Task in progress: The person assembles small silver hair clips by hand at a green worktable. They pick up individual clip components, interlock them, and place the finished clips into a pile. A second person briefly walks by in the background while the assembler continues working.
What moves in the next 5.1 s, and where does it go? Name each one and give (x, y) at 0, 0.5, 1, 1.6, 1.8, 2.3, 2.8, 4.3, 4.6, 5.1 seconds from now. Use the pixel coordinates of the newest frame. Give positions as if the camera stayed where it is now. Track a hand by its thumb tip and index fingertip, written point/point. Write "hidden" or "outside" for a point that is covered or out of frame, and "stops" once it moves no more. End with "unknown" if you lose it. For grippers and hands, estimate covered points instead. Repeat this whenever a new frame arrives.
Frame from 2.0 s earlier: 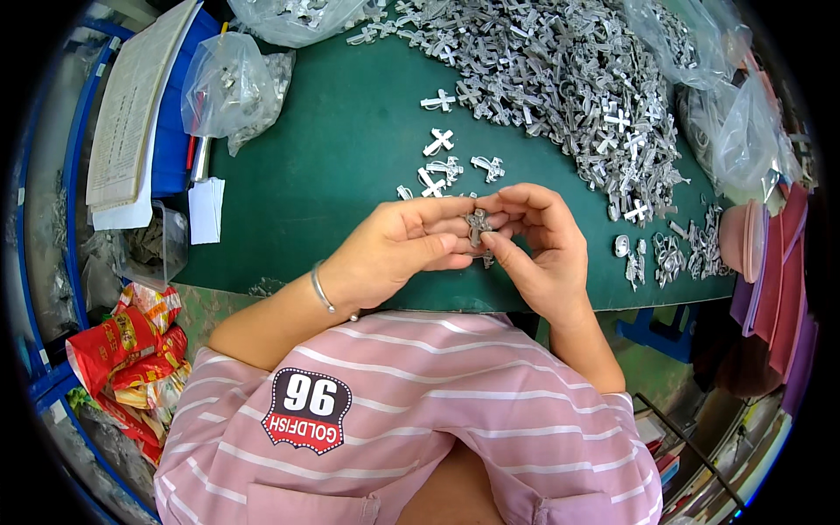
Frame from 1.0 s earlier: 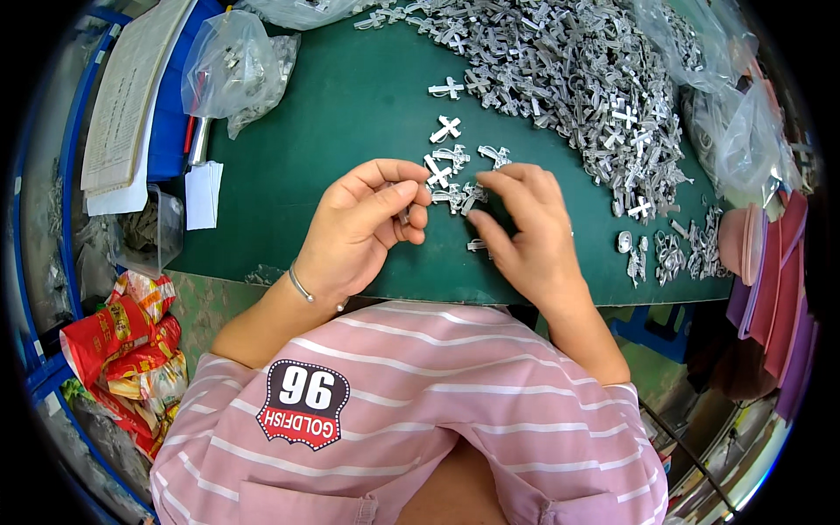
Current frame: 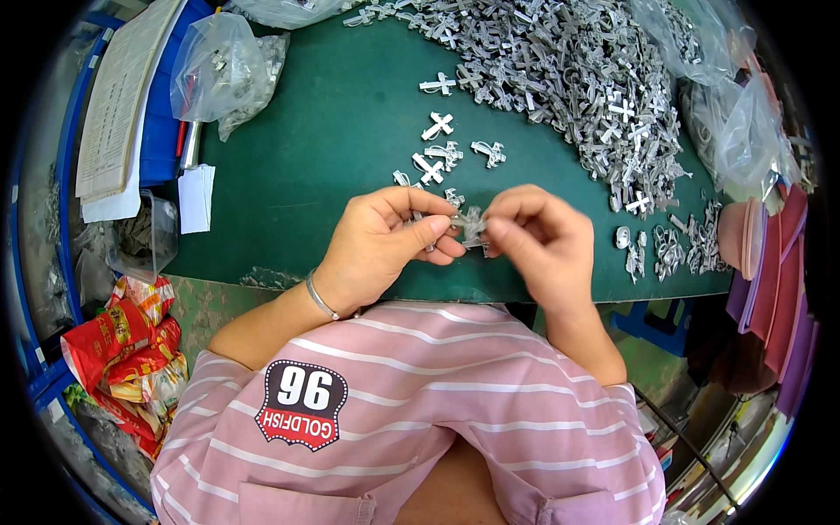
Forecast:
bunch of silver cross clips: (417, 218) (429, 217) (424, 214) (418, 217) (427, 238) (411, 210) (184, 124) (384, 192) (401, 199) (173, 99)
silver cross clip: (471, 226) (429, 215) hidden hidden hidden hidden hidden hidden hidden hidden
silver cross clip: hidden hidden (475, 207) (471, 209) (427, 242) hidden hidden hidden hidden hidden
silver cross clip: (490, 152) (490, 152) (490, 152) (490, 152) (490, 152) (469, 195) hidden hidden hidden hidden
silver cross clip: (428, 169) (428, 169) (428, 169) (428, 169) (428, 169) (428, 169) (428, 169) (428, 169) (443, 193) hidden
left hand: (444, 215)/(454, 211) (393, 170)/(457, 177) (447, 218)/(456, 207) (443, 217)/(448, 208) (435, 199)/(455, 203) (440, 205)/(449, 201) (226, 82)/(221, 77) (408, 189)/(411, 173) (424, 203)/(426, 181) (197, 68)/(190, 62)
right hand: (490, 228)/(486, 216) (471, 203)/(472, 175) (498, 192)/(482, 181) (504, 201)/(483, 187) (487, 221)/(476, 200) (482, 209)/(484, 167) (498, 195)/(499, 179) (495, 194)/(493, 180) (466, 208)/(471, 199) (474, 179)/(472, 149)

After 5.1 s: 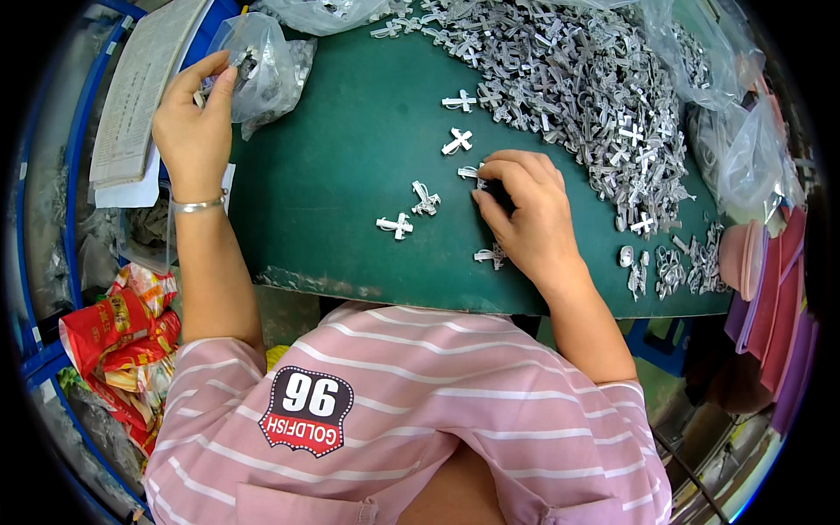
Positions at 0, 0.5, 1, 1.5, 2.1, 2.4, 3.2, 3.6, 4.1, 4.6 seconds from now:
bunch of silver cross clips: (201, 94) (407, 212) (411, 217) (359, 190) (384, 212) (389, 216) (395, 209) (391, 210) (318, 185) (391, 221)
silver cross clip: (474, 173) (470, 203) (462, 215) (363, 185) hidden hidden hidden hidden hidden hidden
silver cross clip: (425, 199) (425, 199) (425, 199) (425, 199) (445, 220) (450, 215) hidden hidden hidden hidden
silver cross clip: (458, 140) (458, 140) (458, 140) (458, 140) (458, 140) (458, 140) (459, 199) (457, 195) (329, 188) hidden
silver cross clip: (395, 226) (395, 226) (395, 226) (395, 226) hidden hidden hidden hidden (393, 226) (444, 212)
left hand: (227, 67)/(220, 59) (449, 215)/(450, 210) (450, 210)/(449, 218) (349, 157)/(366, 168) (424, 208)/(429, 205) (425, 212)/(430, 211) (430, 198)/(434, 190) (428, 196)/(432, 188) (308, 143)/(334, 155) (432, 227)/(431, 210)
right hand: (488, 195)/(487, 167) (479, 228)/(496, 184) (484, 208)/(479, 211) (468, 212)/(472, 199) (460, 228)/(458, 201) (470, 222)/(462, 212) (471, 185)/(456, 185) (475, 206)/(473, 189) (417, 232)/(410, 215) (464, 194)/(455, 203)

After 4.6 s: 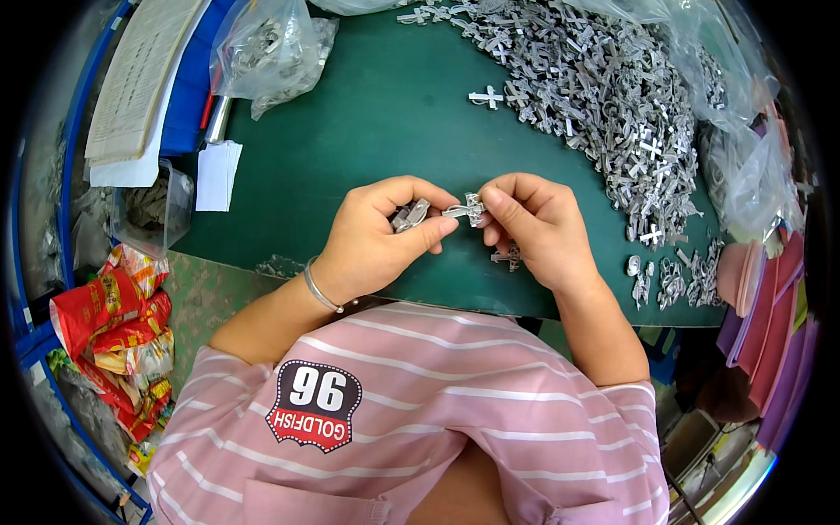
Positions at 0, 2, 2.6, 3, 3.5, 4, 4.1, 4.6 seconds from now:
bunch of silver cross clips: (409, 215) (419, 210) (409, 213) (417, 201) (425, 209) (430, 227) (422, 220) (433, 215)
silver cross clip: (487, 97) (482, 211) (411, 213) hidden hidden hidden hidden hidden
silver cross clip: hidden hidden hidden (499, 189) (492, 211) (452, 211) hidden hidden
silver cross clip: hidden hidden hidden hidden (522, 174) (522, 174) (522, 179) (498, 214)
left hand: (453, 224)/(451, 207) (464, 217)/(461, 208) (403, 155)/(426, 183) (461, 205)/(458, 192) (468, 214)/(465, 201) (432, 177)/(448, 195) (420, 163)/(441, 181) (477, 214)/(475, 209)
right hand: (487, 192)/(475, 201) (504, 219)/(498, 199) (516, 114)/(515, 98) (516, 183)/(511, 169) (514, 222)/(511, 194) (513, 198)/(522, 177) (517, 198)/(531, 167) (495, 237)/(522, 180)

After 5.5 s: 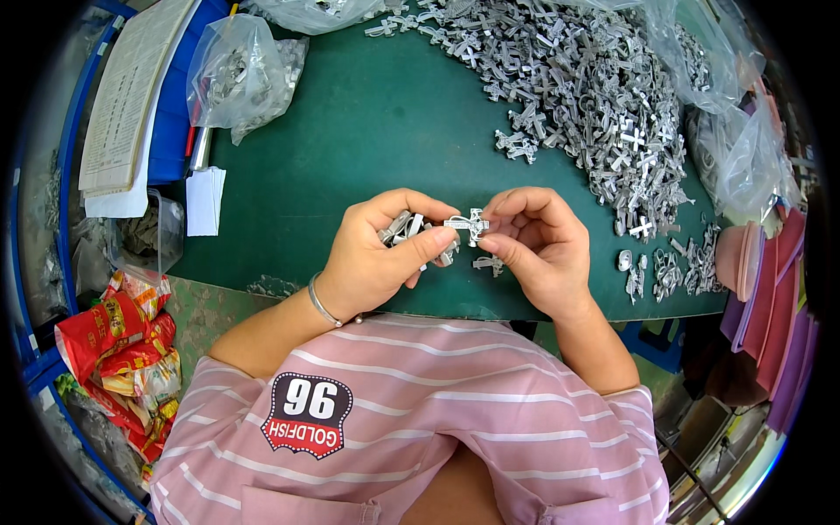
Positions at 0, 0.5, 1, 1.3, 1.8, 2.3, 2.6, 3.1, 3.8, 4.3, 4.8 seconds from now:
bunch of silver cross clips: (407, 231) (408, 233) (409, 237) (415, 247) (409, 230) (416, 248) (404, 240) (462, 167) hidden hidden hidden
silver cross clip: (469, 224) (467, 228) (426, 225) hidden hidden hidden hidden hidden hidden hidden hidden
silver cross clip: hidden hidden hidden (497, 208) (483, 226) (439, 235) (424, 219) hidden hidden hidden hidden
silver cross clip: hidden hidden hidden (524, 169) (524, 169) (522, 172) (507, 192) (510, 195) stops
clear plastic bag of metal crosses: hidden hidden hidden hidden hidden hidden hidden (681, 44) (681, 44) (677, 41) (665, 35)
left hand: (449, 233)/(449, 222) (452, 230)/(450, 224) (400, 193)/(425, 203) (428, 215)/(441, 212) (454, 227)/(455, 219) (405, 212)/(421, 216) (402, 200)/(424, 198) (505, 170)/(506, 144) (461, 162)/(477, 157) (408, 140)/(416, 136) (411, 134)/(423, 129)
right hand: (488, 242)/(498, 210) (488, 231)/(483, 225) (504, 194)/(484, 170) (508, 218)/(505, 209) (499, 234)/(514, 197) (521, 190)/(524, 165) (519, 199)/(526, 178) (519, 135)/(482, 120) (698, 39)/(696, 39) (697, 92)/(694, 88) (718, 58)/(721, 58)

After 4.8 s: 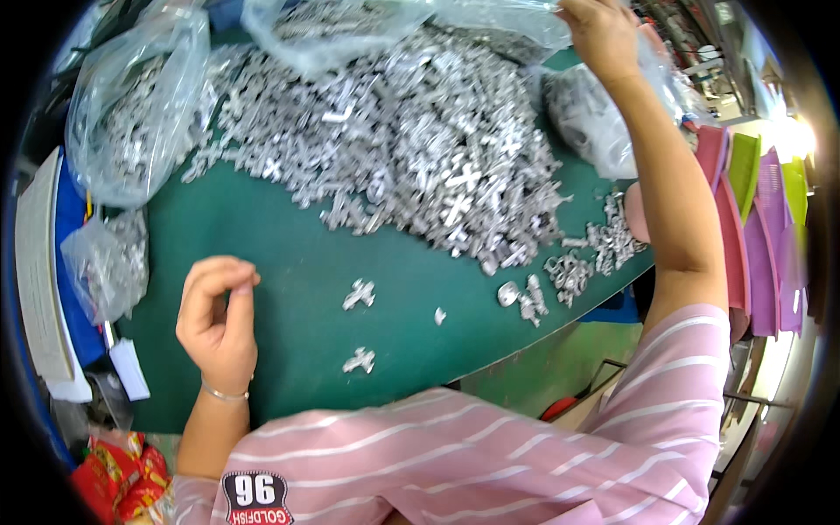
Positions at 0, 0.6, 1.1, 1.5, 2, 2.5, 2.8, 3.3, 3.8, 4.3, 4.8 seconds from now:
heap of silver crosses: (446, 157) (446, 157) (425, 121) (426, 150) (396, 199) (323, 232) (315, 259) (321, 265) stops
left hand: (241, 281)/(246, 276) (280, 300)/(285, 295) (435, 203)/(443, 156) (456, 171)/(473, 141) (399, 182)/(417, 151) (292, 245)/(291, 237) (272, 310)/(261, 304) (298, 362)/(297, 352) (257, 311)/(257, 300) (316, 296)/(310, 285) (296, 300)/(292, 286)
right hand: (565, 21)/(569, 18) (446, 198)/(464, 158) (452, 197)/(494, 140) (439, 203)/(494, 146) (391, 251)/(443, 176) (321, 312)/(299, 295) (355, 348)/(345, 340) (422, 196)/(402, 182) (401, 268)/(409, 234) (400, 182)/(401, 162) (376, 191)/(369, 183)

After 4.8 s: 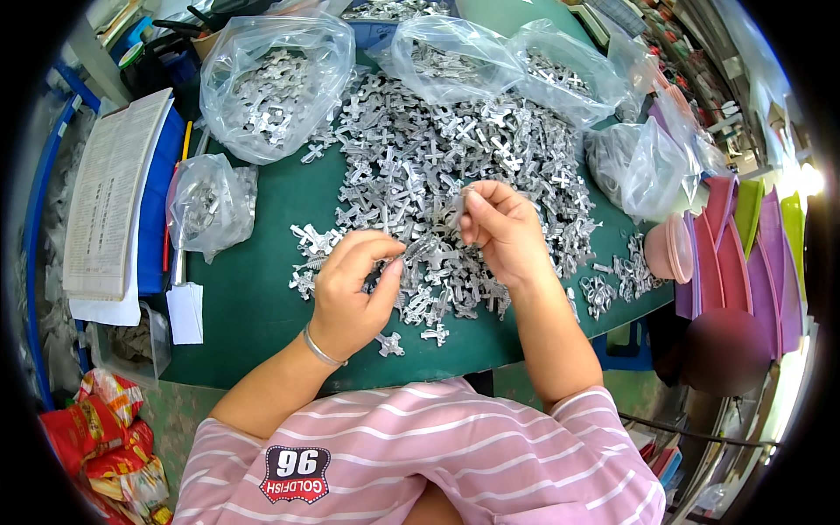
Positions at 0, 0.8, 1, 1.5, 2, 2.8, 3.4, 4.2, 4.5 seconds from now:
wide silver cross: (462, 203) (451, 218) (458, 217) (413, 279) (391, 271) (395, 275) (398, 278) (387, 275) (392, 281)
wide silver cross: hidden hidden hidden hidden hidden (462, 167) (459, 184) (406, 252) (397, 280)
left hand: (398, 265)/(401, 251) (404, 308)/(411, 269) (399, 295)/(401, 256) (344, 233)/(421, 238) (325, 225)/(416, 232) unknown
right hand: (474, 194)/(467, 189) (447, 224)/(441, 204) (489, 194)/(454, 185) (479, 264)/(429, 226) (411, 271)/(401, 256) (458, 162)/(456, 157) (468, 177)/(464, 168) (419, 257)/(416, 234) (433, 239)/(425, 222)

